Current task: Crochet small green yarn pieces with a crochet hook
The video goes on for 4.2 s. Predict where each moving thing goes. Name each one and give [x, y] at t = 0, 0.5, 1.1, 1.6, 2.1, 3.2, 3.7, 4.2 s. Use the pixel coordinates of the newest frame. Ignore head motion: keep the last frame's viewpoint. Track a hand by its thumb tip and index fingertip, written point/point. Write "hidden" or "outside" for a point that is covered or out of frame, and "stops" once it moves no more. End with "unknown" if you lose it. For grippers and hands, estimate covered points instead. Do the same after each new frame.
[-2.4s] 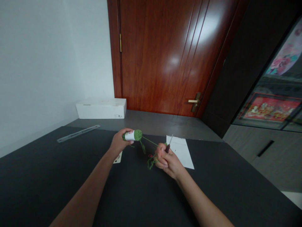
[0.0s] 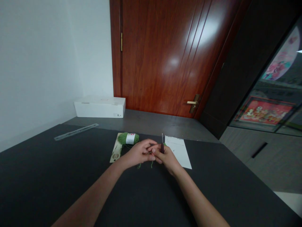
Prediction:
dark-handled crochet hook: [162, 147] [164, 146] [160, 151] [158, 153] [173, 145] [161, 147] [163, 145] [161, 154]
long cream packaging card: [117, 149] [117, 149] [117, 149] [117, 149] [117, 154] [108, 124] [151, 139] [152, 143]
left hand: [156, 160]/[158, 146] [141, 135]/[141, 136] [142, 147]/[144, 146] [127, 139]/[132, 139] [115, 136]/[118, 135] [115, 127]/[114, 129] [147, 149]/[147, 142] [147, 150]/[149, 142]
right hand: [152, 149]/[150, 153] [153, 149]/[155, 152] [157, 158]/[155, 158] [157, 159]/[158, 159] [165, 142]/[165, 142] [154, 148]/[155, 150] [155, 145]/[156, 149] [153, 151]/[153, 153]

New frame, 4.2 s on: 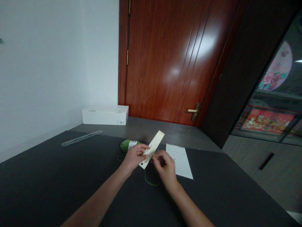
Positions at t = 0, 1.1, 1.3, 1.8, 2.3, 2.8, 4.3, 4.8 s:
dark-handled crochet hook: [161, 161] [165, 158] [165, 156] [164, 156] [167, 157] [163, 161] [170, 152] [166, 154]
long cream packaging card: [152, 149] [157, 155] [156, 156] [155, 161] [154, 156] [149, 155] [142, 170] [141, 171]
metal yarn needle: hidden hidden hidden [157, 155] [158, 153] [152, 151] [156, 159] [152, 163]
left hand: [149, 158]/[150, 149] [152, 163]/[152, 154] [153, 162]/[151, 155] [148, 166]/[153, 159] [149, 151]/[149, 148] [149, 150]/[148, 150] [151, 162]/[152, 162] [151, 160]/[151, 159]
right hand: [154, 158]/[154, 160] [158, 155]/[157, 157] [157, 154]/[158, 157] [157, 161]/[160, 163] [156, 154]/[157, 160] [152, 158]/[154, 162] [160, 151]/[163, 146] [157, 155]/[157, 154]

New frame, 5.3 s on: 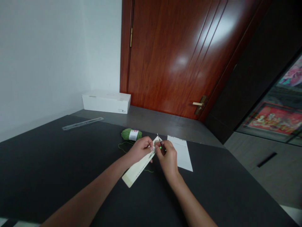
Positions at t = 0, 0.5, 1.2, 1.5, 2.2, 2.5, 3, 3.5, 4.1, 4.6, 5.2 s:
dark-handled crochet hook: [163, 146] [161, 148] [162, 146] [161, 145] [160, 147] [160, 146] [160, 148] [160, 147] [162, 146] [166, 144] [174, 141]
long cream packaging card: [142, 163] [140, 164] [143, 162] [143, 162] [143, 161] [143, 161] [144, 165] [144, 166] [143, 161] [149, 161] [154, 148]
clear plastic sleeve: [83, 124] [83, 124] [83, 124] [83, 124] [83, 124] [83, 124] [83, 124] [85, 123] [114, 116] [145, 132] [142, 129]
left hand: [156, 149]/[152, 148] [156, 152]/[151, 146] [155, 149]/[150, 143] [156, 145]/[151, 142] [154, 146]/[151, 142] [155, 146]/[151, 142] [147, 145]/[148, 143] [93, 113]/[94, 111] [117, 121]/[118, 122] [150, 140]/[146, 142] [147, 140]/[146, 135]
right hand: [158, 146]/[157, 147] [157, 147]/[157, 142] [153, 145]/[156, 149] [153, 145]/[155, 148] [151, 148]/[156, 150] [153, 147]/[156, 150] [154, 148]/[157, 154] [153, 148]/[156, 155] [156, 145]/[157, 151] [158, 143]/[161, 148] [166, 138]/[169, 141]

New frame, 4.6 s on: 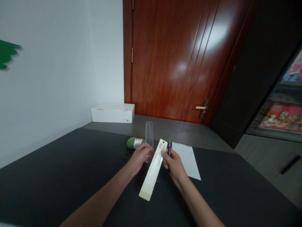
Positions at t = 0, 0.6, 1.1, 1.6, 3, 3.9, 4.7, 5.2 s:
dark-handled crochet hook: [169, 151] [178, 148] [180, 177] [160, 196] [157, 190] [176, 158] stops
long cream packaging card: [153, 170] [158, 156] [153, 160] [142, 172] [143, 166] [153, 146] stops
clear plastic sleeve: [149, 140] [146, 138] [136, 134] [133, 133] [139, 135] [132, 138] [128, 138] [129, 140]
left hand: [154, 148]/[151, 150] [151, 147]/[150, 143] [142, 142]/[141, 137] [139, 139]/[138, 135] [143, 140]/[146, 139] [147, 141]/[147, 142] [141, 139]/[145, 138] [140, 137]/[145, 138]
right hand: [162, 150]/[166, 156] [169, 146]/[172, 148] [162, 166]/[162, 170] [149, 181]/[146, 186] [150, 176]/[146, 180] [163, 151]/[167, 157] [162, 153]/[166, 157] [162, 154]/[164, 157]

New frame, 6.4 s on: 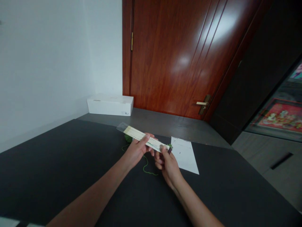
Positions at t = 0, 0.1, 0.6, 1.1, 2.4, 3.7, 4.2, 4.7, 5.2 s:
dark-handled crochet hook: [170, 150] [172, 149] [173, 151] [172, 151] [192, 145] [175, 143] [173, 144] [167, 148] [166, 154]
long cream packaging card: [146, 139] [144, 138] [142, 135] [140, 136] [185, 138] [179, 137] stops
clear plastic sleeve: [136, 134] [136, 134] [137, 134] [140, 136] [185, 138] [179, 137] stops
white notebook sheet: [185, 155] [185, 155] [185, 155] [185, 155] [185, 155] [167, 159] [164, 164] stops
bright green thread snips: [166, 151] [166, 151] [166, 151] [166, 151] [166, 151] hidden [151, 161] stops
small green crocheted piece: [170, 146] [170, 146] [170, 146] [170, 146] [170, 146] [170, 146] [155, 149] [162, 149] [160, 149]
left hand: [151, 136]/[154, 137] [149, 134]/[152, 135] [151, 135]/[153, 136] [155, 139]/[156, 140] [155, 144]/[154, 142] [158, 171]/[165, 162] [153, 155]/[157, 153] [151, 155]/[152, 157] [153, 158]/[155, 159]
right hand: [163, 144]/[159, 153] [165, 143]/[162, 150] [162, 145]/[164, 152] [161, 147]/[163, 153] [191, 140]/[193, 139] [177, 146]/[174, 143] [170, 145]/[170, 144] [165, 150]/[163, 148] [166, 158]/[164, 158]

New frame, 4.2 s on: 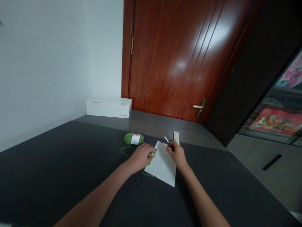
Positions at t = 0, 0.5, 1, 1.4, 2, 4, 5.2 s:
dark-handled crochet hook: [171, 146] [165, 150] [164, 156] [170, 153] [163, 155] [177, 147] [158, 147]
bright green thread snips: [150, 163] [150, 162] [150, 162] [150, 162] [148, 161] [173, 146] [176, 147]
small green crocheted piece: [154, 151] [160, 151] stops
left hand: [152, 157]/[156, 155] [149, 157]/[150, 159] [151, 160]/[153, 161] [151, 160]/[153, 161] [149, 162]/[150, 162] [150, 164]/[150, 165] [154, 153]/[151, 152]
right hand: [168, 147]/[168, 146] [163, 152]/[161, 150] [164, 160]/[162, 160] [164, 159]/[170, 160] [156, 160]/[153, 161] [175, 149]/[177, 147] [152, 151]/[152, 148]

